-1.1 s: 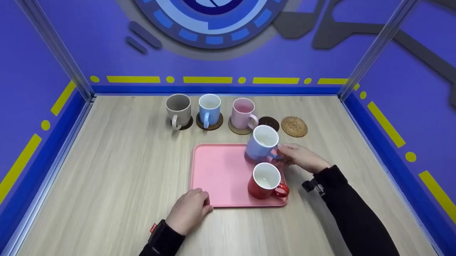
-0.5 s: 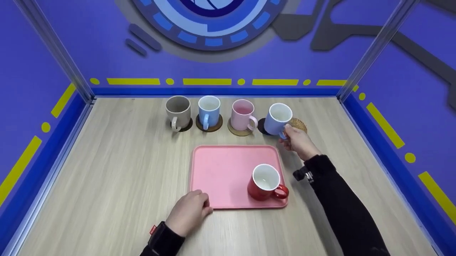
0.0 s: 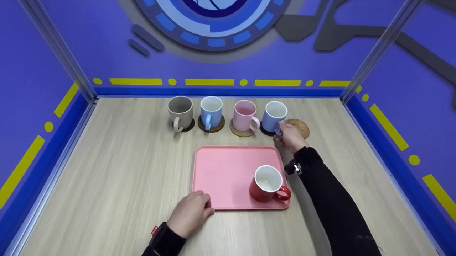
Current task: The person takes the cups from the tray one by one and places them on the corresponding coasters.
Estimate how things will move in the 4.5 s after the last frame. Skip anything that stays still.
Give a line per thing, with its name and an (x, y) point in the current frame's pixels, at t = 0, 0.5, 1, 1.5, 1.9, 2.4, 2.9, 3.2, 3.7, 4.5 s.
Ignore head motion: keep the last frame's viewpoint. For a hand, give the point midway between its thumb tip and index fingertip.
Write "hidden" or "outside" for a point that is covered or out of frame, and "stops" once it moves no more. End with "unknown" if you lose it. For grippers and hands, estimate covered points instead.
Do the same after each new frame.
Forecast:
red mug: (266, 183) (266, 183) (266, 183) (266, 183) (266, 184) (266, 183) (266, 182) (274, 176) (307, 150) (305, 122)
right hand: (282, 130) (282, 130) (286, 132) (292, 174) (286, 197) (285, 199) (285, 196) (293, 191) (321, 169) (313, 135)

